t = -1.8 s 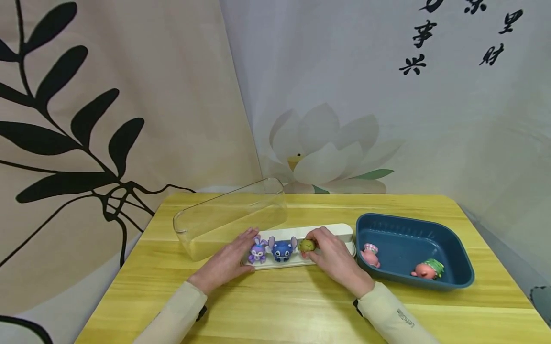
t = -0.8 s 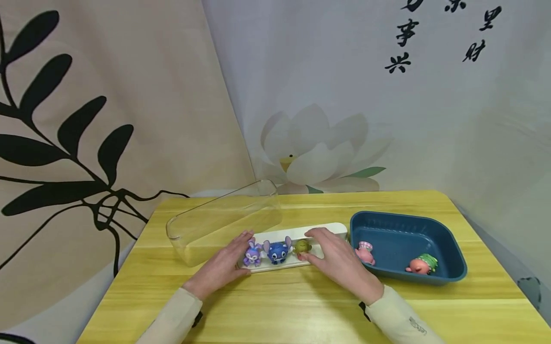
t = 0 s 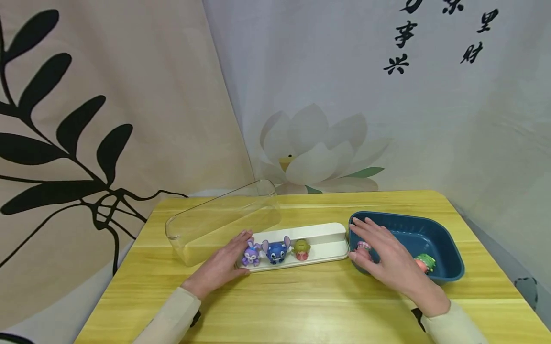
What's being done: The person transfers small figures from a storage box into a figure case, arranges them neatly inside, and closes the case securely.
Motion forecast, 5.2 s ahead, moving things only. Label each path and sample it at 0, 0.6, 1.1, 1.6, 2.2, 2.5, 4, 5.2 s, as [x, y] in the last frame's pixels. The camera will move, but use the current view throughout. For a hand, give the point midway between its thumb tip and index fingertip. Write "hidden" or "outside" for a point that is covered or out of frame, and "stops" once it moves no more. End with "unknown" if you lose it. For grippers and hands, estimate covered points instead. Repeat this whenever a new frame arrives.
pink figure with a white and green cap: [363, 251] [363, 251] [362, 251] [363, 250] [361, 248] [362, 249] [360, 242] [366, 230]
right hand: [345, 241] [357, 240] [352, 244] [352, 246] [358, 244] [357, 246] [351, 240] [358, 228]

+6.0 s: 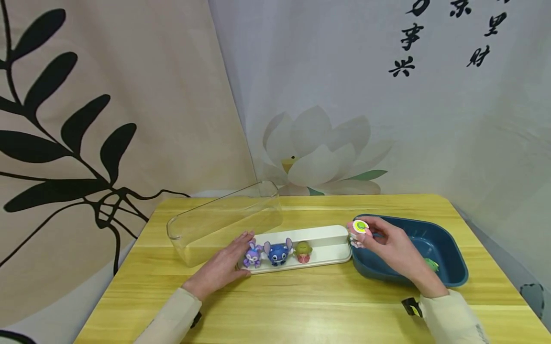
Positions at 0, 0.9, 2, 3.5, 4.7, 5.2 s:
pink figure with a white and green cap: [359, 231] [332, 240] [325, 247] stops
right hand: [351, 228] [325, 239] [321, 243] [320, 243] [390, 233] [400, 241]

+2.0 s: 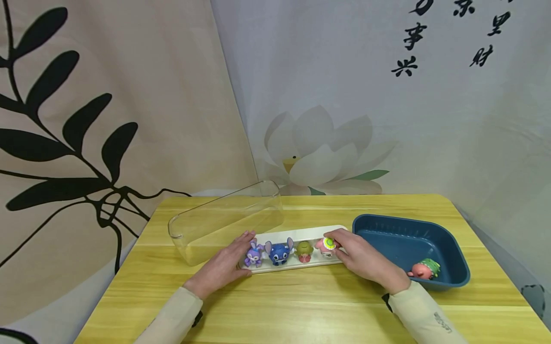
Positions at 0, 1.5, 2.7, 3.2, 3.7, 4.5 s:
coral-pink figure with green shorts: [425, 269] [425, 269] [425, 269] [425, 269] [427, 270] [414, 269]
right hand: [323, 243] [321, 243] [391, 233] [401, 241] [409, 256] [397, 258]

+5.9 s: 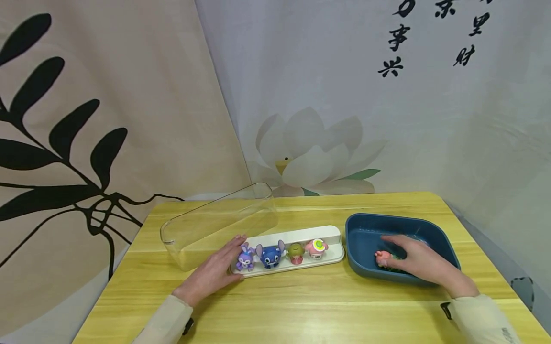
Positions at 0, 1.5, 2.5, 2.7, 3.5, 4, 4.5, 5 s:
coral-pink figure with green shorts: [386, 260] [382, 249] [355, 231] [350, 231] [343, 233] [342, 235] [351, 233] [337, 240]
blue plastic storage box: [402, 249] [402, 249] [402, 249] [402, 249] [402, 249] [406, 249] [418, 248] [417, 249]
right hand: [374, 248] [370, 245] [349, 225] [343, 225] [336, 229] [336, 231] [344, 230] [330, 238]

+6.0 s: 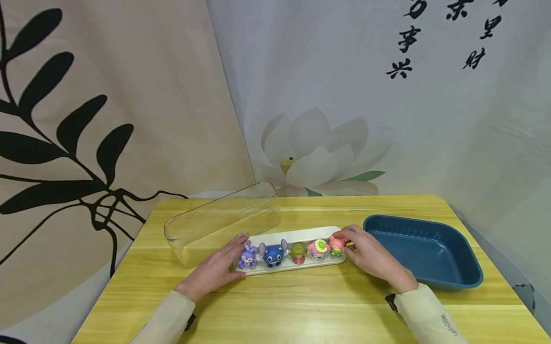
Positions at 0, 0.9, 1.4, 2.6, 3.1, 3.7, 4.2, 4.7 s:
clear plastic case cover: [223, 225] [223, 225] [223, 225] [223, 223] [222, 225] [216, 214] [226, 206] [250, 210]
left hand: [243, 257] [241, 251] [226, 243] [173, 228] [175, 227] [165, 221] [167, 216] [186, 214]
right hand: [332, 243] [333, 229] [323, 227] [293, 222] [296, 219] [296, 216] [297, 206] [310, 198]

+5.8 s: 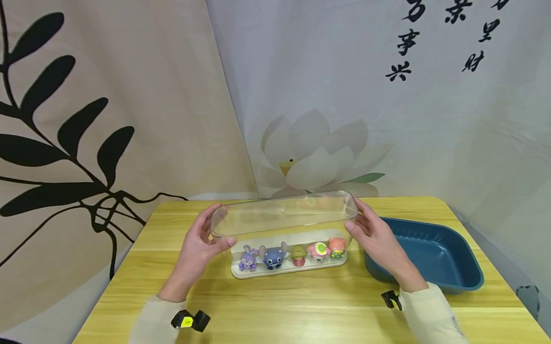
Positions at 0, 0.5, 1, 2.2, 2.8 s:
clear plastic case cover: [284, 226] [288, 232] [288, 235] [288, 240] [288, 242]
left hand: [223, 221] [229, 226] [230, 229] [233, 232] [234, 234]
right hand: [344, 209] [347, 214] [345, 217] [339, 222] [337, 224]

